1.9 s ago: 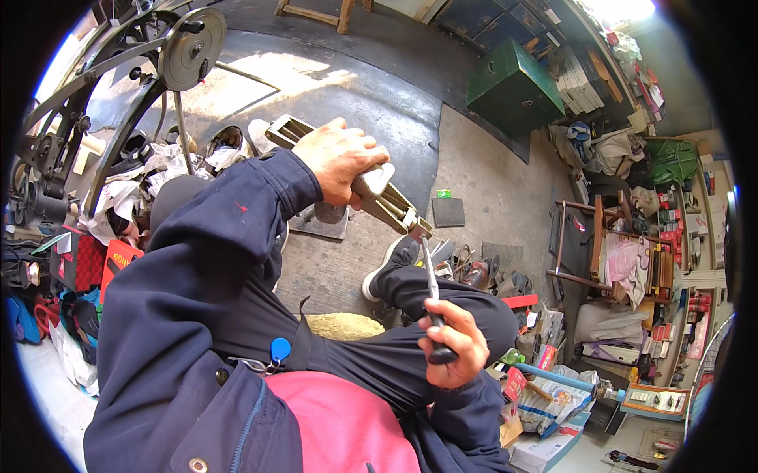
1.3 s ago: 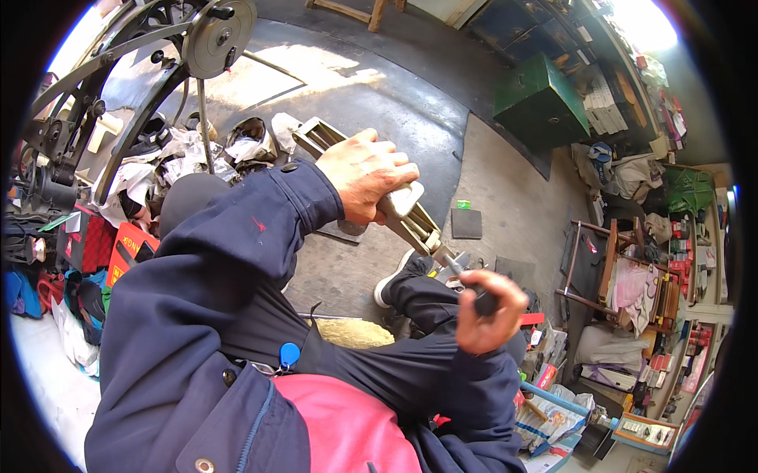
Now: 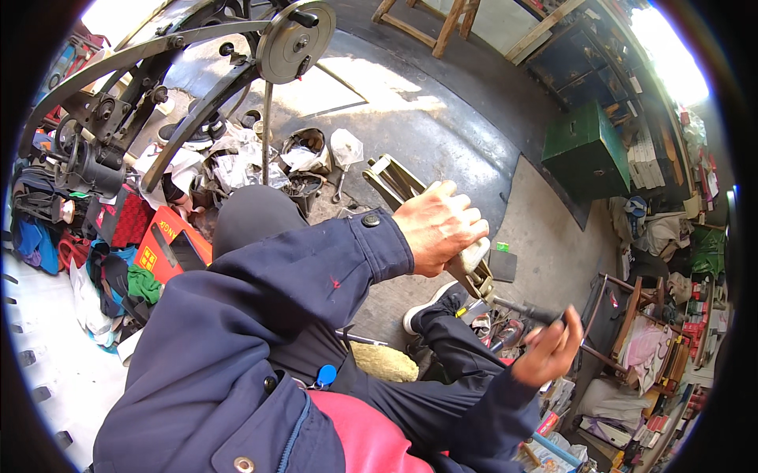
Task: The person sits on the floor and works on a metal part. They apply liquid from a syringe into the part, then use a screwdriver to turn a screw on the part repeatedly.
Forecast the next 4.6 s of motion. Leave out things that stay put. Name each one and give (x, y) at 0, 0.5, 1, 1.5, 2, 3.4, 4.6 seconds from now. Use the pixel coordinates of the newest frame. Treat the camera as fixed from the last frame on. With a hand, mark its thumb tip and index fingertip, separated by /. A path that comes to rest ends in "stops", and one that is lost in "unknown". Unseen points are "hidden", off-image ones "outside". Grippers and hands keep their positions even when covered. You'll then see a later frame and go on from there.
long black-handled screwdriver: (518, 307) (473, 298) (513, 319) (479, 295) (521, 305) (484, 291) (503, 308)
left hand: (444, 248)/(470, 234) (443, 250)/(472, 231) (448, 245)/(476, 230) (448, 245)/(477, 229) (451, 239)/(477, 224) (455, 242)/(478, 223) (463, 239)/(491, 219)
right hand: (561, 323)/(571, 308) (461, 274)/(444, 277) (535, 353)/(554, 332) (463, 268)/(449, 272) (552, 331)/(572, 311) (444, 277)/(432, 290) (499, 373)/(507, 348)

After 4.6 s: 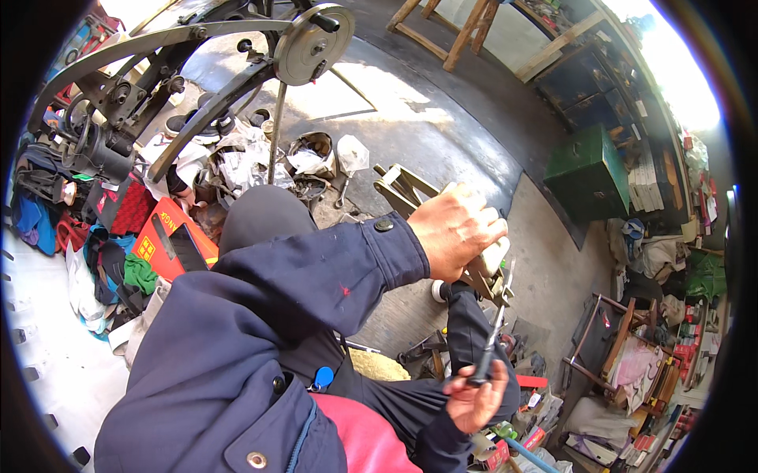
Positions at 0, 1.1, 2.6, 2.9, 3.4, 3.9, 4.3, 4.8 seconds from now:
long black-handled screwdriver: (497, 322) (523, 316) (488, 302) (497, 325) (496, 299) (483, 306) (475, 305) (508, 326)
right hand: (491, 385)/(499, 361) (536, 342)/(556, 328) (458, 286)/(448, 293) (487, 394)/(502, 367) (493, 245)/(493, 240) (509, 345)/(524, 330) (454, 331)/(426, 315) (497, 366)/(521, 348)

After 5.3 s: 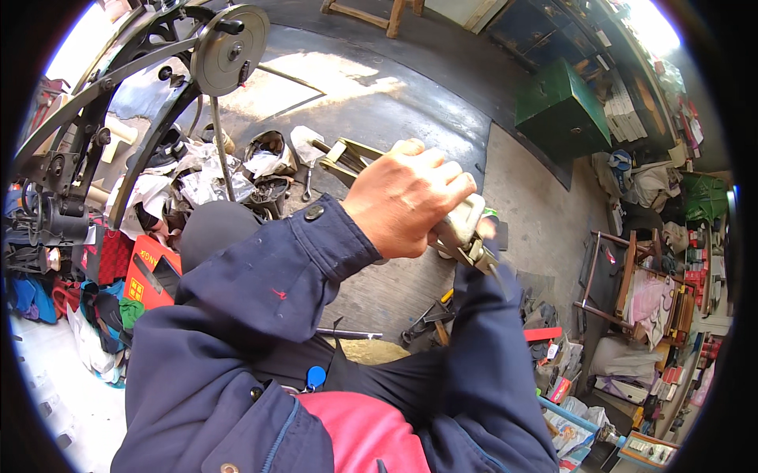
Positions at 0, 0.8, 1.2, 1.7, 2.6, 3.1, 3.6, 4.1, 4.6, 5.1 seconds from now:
metal scissor jack: (418, 205) (415, 200) (415, 193) (418, 205) (416, 187) (425, 202) (425, 208) (427, 205) (432, 203) (432, 199)
long black-handled screwdriver: (490, 263) (466, 269) (493, 250) (485, 261) (497, 244) (496, 247) (482, 280) (510, 246) (485, 273) (508, 246)
left hand: (430, 216)/(457, 192) (428, 215)/(455, 178) (429, 202)/(442, 163) (432, 217)/(461, 191) (425, 195)/(428, 148) (438, 210)/(466, 187) (442, 213)/(471, 194) (443, 211)/(470, 193) (446, 214)/(475, 194) (451, 210)/(476, 193)
right hand: (467, 207)/(458, 208) (427, 303)/(430, 281) (467, 311)/(498, 291) (524, 179)/(522, 180) (461, 320)/(487, 311) (546, 185)/(539, 186) (471, 331)/(444, 321) (571, 192)/(564, 195) (462, 309)/(432, 304) (578, 191)/(559, 196)

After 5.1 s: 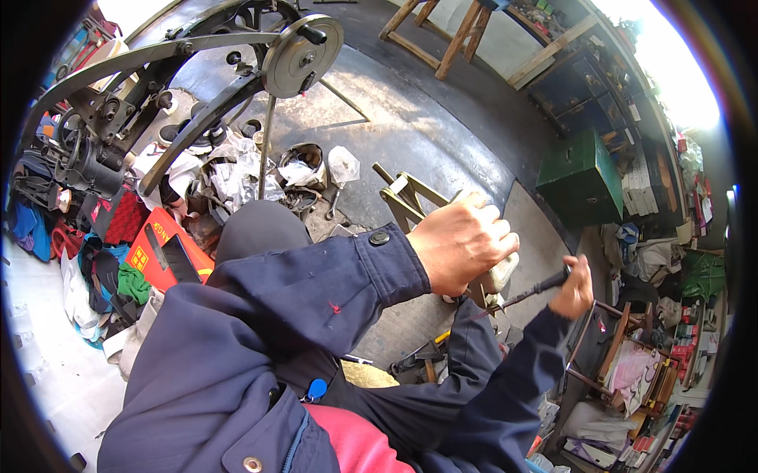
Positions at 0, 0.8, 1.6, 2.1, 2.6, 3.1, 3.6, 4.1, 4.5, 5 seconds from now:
long black-handled screwdriver: (513, 300) (512, 325) (494, 330) (498, 314) (509, 328) (482, 303) (521, 316) (489, 305) (516, 315) (493, 306)
right hand: (585, 260)/(567, 262) (547, 361)/(551, 333) (485, 386)/(490, 363) (504, 251)/(502, 248) (523, 377)/(538, 350) (469, 275)/(457, 281) (546, 348)/(563, 330) (453, 308)/(436, 311) (536, 347)/(541, 324) (461, 278)/(445, 285)

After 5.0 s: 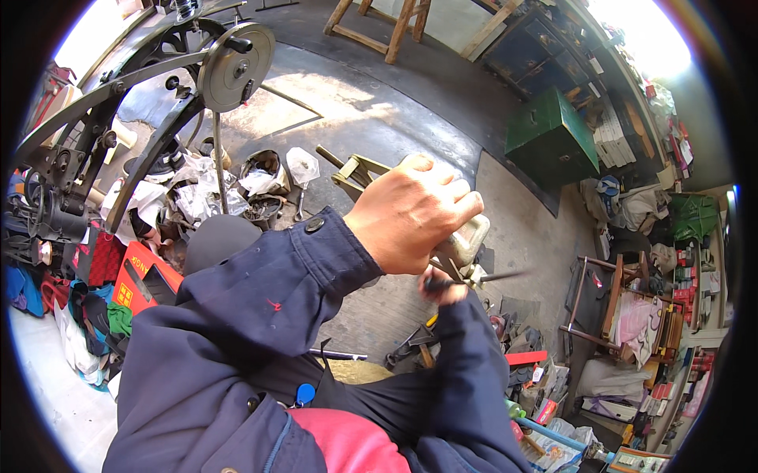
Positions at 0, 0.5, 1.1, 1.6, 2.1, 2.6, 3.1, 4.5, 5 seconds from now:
long black-handled screwdriver: (476, 280) (503, 274) (473, 282) (489, 259) (476, 282) (486, 265) (473, 278) (468, 290) (478, 277)
left hand: (433, 232)/(465, 211) (434, 227)/(464, 208) (441, 227)/(465, 204) (436, 228)/(465, 205) (444, 221)/(468, 197) (435, 229)/(467, 205) (448, 206)/(490, 194) (451, 228)/(484, 212) (451, 235)/(487, 219)
right hand: (438, 258)/(423, 268) (559, 276)/(548, 259) (451, 323)/(423, 321) (542, 190)/(529, 197) (465, 336)/(432, 336) (524, 203)/(540, 197) (446, 321)/(419, 316) (447, 338)/(422, 327) (532, 200)/(524, 202)

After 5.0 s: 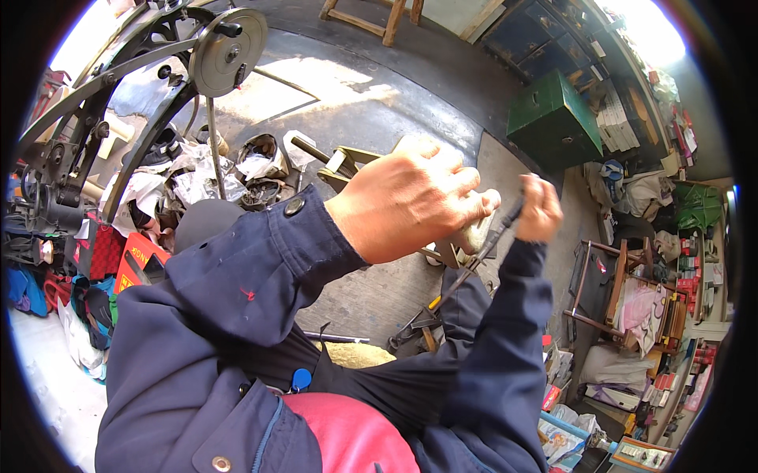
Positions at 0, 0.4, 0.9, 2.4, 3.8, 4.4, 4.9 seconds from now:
long black-handled screwdriver: (480, 257) (468, 278) (511, 257) (478, 278) (496, 277) (467, 290) (524, 268)
left hand: (449, 210)/(486, 194) (450, 206)/(486, 191) (456, 199)/(486, 182) (474, 216)/(483, 201) (481, 211)/(479, 190) (482, 223)/(489, 206) (482, 223)/(492, 197)
right hand: (534, 177)/(526, 181) (442, 313)/(403, 318) (557, 243)/(549, 256) (436, 267)/(420, 284) (537, 316)/(532, 289) (443, 293)/(414, 303) (575, 266)/(557, 271)

